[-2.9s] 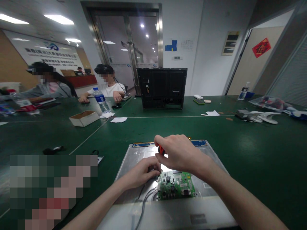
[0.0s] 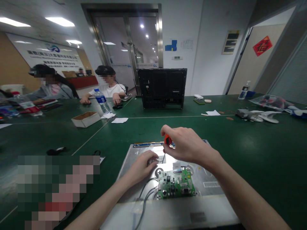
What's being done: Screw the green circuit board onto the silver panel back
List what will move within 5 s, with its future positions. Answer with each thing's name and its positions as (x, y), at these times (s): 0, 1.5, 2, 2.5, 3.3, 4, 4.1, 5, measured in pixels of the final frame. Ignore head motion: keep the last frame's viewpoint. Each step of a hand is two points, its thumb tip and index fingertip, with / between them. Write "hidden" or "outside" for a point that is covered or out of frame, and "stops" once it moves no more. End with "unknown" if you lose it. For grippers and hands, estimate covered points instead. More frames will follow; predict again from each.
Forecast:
orange-handled screwdriver: (167, 143) (172, 151) (171, 160) (171, 160) (171, 161) (163, 174) (164, 175) (164, 179)
left hand: (157, 164)/(159, 162) (155, 194)/(159, 199) (155, 195)/(163, 198) (156, 198)/(163, 200) (156, 201)/(161, 203) (156, 201)/(162, 201) (156, 200)/(163, 201) (158, 201)/(164, 200)
right hand: (168, 146)/(165, 139) (172, 155)/(169, 149) (170, 165)/(166, 160) (170, 165)/(165, 159) (170, 166)/(166, 161) (165, 182)/(160, 177) (165, 181)/(159, 176) (167, 185)/(162, 183)

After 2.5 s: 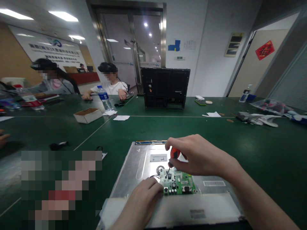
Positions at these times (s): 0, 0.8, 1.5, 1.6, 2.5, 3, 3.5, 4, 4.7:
orange-handled screwdriver: (174, 156) (174, 157) (167, 170) (167, 170) (167, 174) stops
right hand: (173, 161)/(168, 155) (173, 162)/(169, 157) (169, 176)/(163, 172) (169, 176)/(163, 171) (171, 179)/(165, 177) (167, 181)/(163, 175) (168, 180)/(163, 176) (170, 181)/(165, 176) (168, 179)/(165, 175)

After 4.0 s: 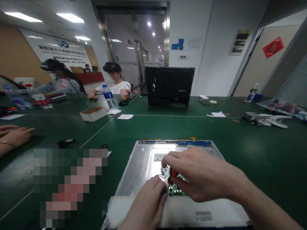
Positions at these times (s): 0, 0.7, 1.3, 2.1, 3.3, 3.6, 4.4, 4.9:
right hand: (176, 181)/(171, 176) (174, 178)/(171, 174) (175, 178)/(169, 172) (174, 176)/(170, 171) (174, 175)/(170, 170) (177, 178)/(169, 171) (174, 177)/(172, 173) (173, 180)/(173, 175)

